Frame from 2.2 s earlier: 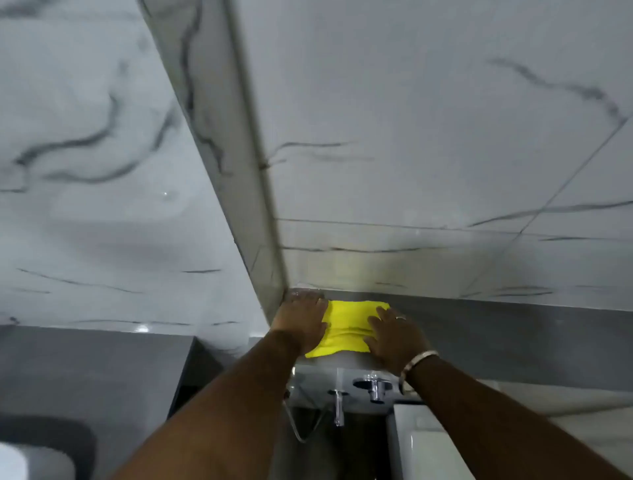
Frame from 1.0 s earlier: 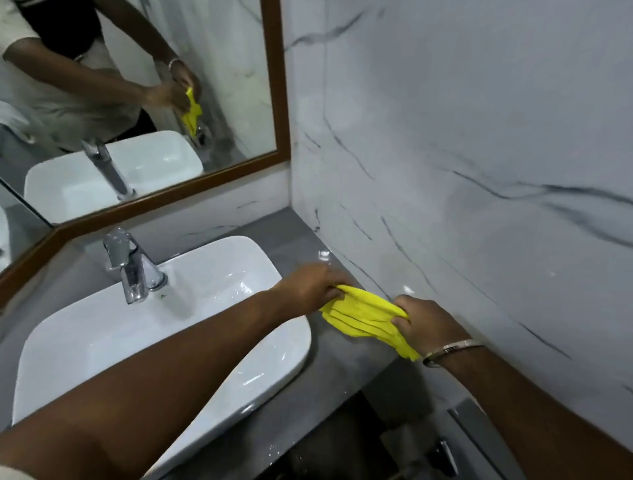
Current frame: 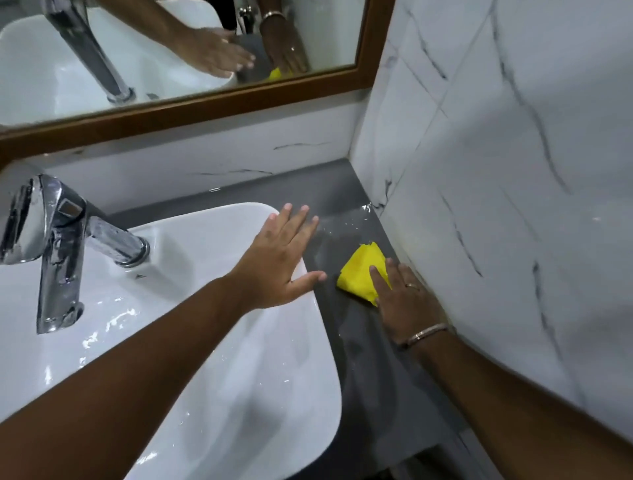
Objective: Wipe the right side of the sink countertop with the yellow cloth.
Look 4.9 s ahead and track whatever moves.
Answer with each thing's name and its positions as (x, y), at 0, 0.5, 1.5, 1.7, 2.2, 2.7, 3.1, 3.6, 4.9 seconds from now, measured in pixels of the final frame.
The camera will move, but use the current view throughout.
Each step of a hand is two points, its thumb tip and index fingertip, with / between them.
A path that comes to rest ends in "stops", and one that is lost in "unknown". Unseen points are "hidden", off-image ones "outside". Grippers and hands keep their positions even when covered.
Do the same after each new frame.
yellow cloth: (363, 273) (353, 232) (323, 293) (357, 289) (366, 359) (379, 393) (348, 388) (326, 430) outside
left hand: (322, 273)/(312, 224) (317, 268)/(307, 219) (316, 266)/(309, 220) (316, 264)/(309, 220) (314, 268)/(309, 222) (314, 270)/(310, 226) (317, 385)/(292, 318) outside/(132, 415) outside
right hand: (386, 318)/(379, 283) (365, 253)/(359, 231) (320, 337)/(303, 311) (365, 303)/(356, 279) (373, 386)/(358, 355) (386, 417)/(378, 381) (352, 433)/(342, 397) (315, 465)/(310, 420) outside

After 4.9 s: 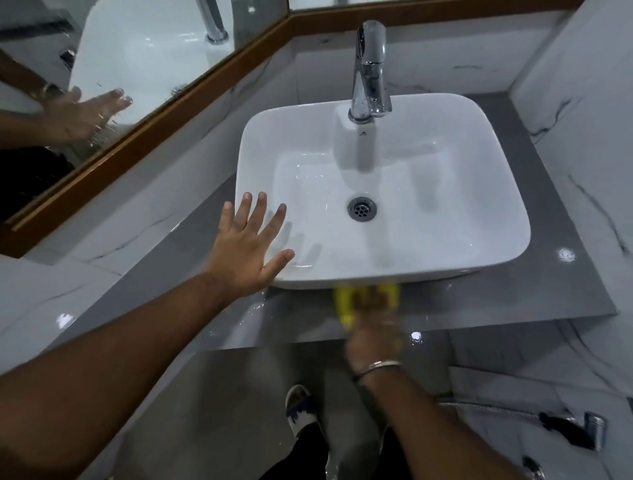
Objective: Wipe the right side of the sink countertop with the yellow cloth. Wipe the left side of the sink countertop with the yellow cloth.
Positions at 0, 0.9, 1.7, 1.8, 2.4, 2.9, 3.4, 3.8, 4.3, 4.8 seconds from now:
yellow cloth: (366, 302) (362, 313) (361, 305) (365, 316) (233, 325) (204, 284) (203, 267) (179, 280) (101, 351) (116, 333)
left hand: (290, 247)/(279, 208) (289, 248)/(277, 208) (393, 339)/(378, 304) (370, 344)/(358, 321) (242, 320)/(229, 306) (207, 286)/(196, 268) (219, 270)/(194, 256) (166, 294)/(158, 287) (99, 349)/(64, 345) (149, 324)/(126, 314)
right hand: (336, 330)/(337, 298) (362, 327)/(353, 301) (366, 258)/(373, 224) (367, 258)/(375, 223) (284, 262)/(290, 236) (271, 255)/(279, 232) (268, 252)/(280, 232) (269, 253)/(281, 234) (274, 257)/(282, 237) (274, 257)/(280, 233)

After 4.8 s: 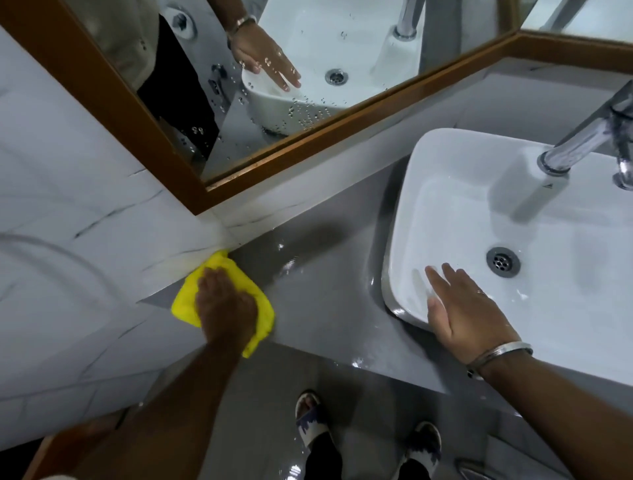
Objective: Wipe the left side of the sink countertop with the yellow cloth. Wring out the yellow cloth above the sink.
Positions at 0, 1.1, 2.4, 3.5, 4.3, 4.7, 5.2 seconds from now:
yellow cloth: (225, 300) (376, 333) (606, 284) (578, 292) (625, 281) outside outside
left hand: (256, 302)/(235, 283) (363, 338)/(344, 292) (537, 270)/(572, 215) (623, 305)/(606, 309) outside/(595, 259) (620, 277)/(598, 261) outside
right hand: (434, 298)/(431, 268) (439, 315)/(436, 285) (618, 309)/(611, 309) (583, 256)/(573, 259) outside outside outside

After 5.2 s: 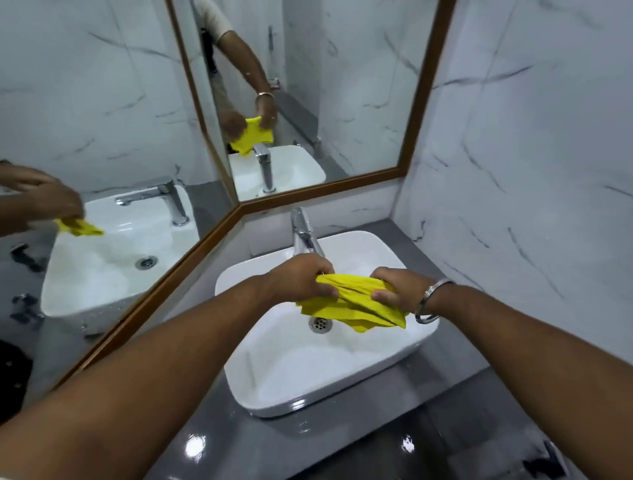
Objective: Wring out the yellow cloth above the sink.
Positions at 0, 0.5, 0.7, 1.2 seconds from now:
yellow cloth: (353, 302) outside outside outside
left hand: (343, 292)/(335, 285) (578, 369)/(589, 365) outside outside
right hand: (375, 297)/(374, 286) outside outside outside

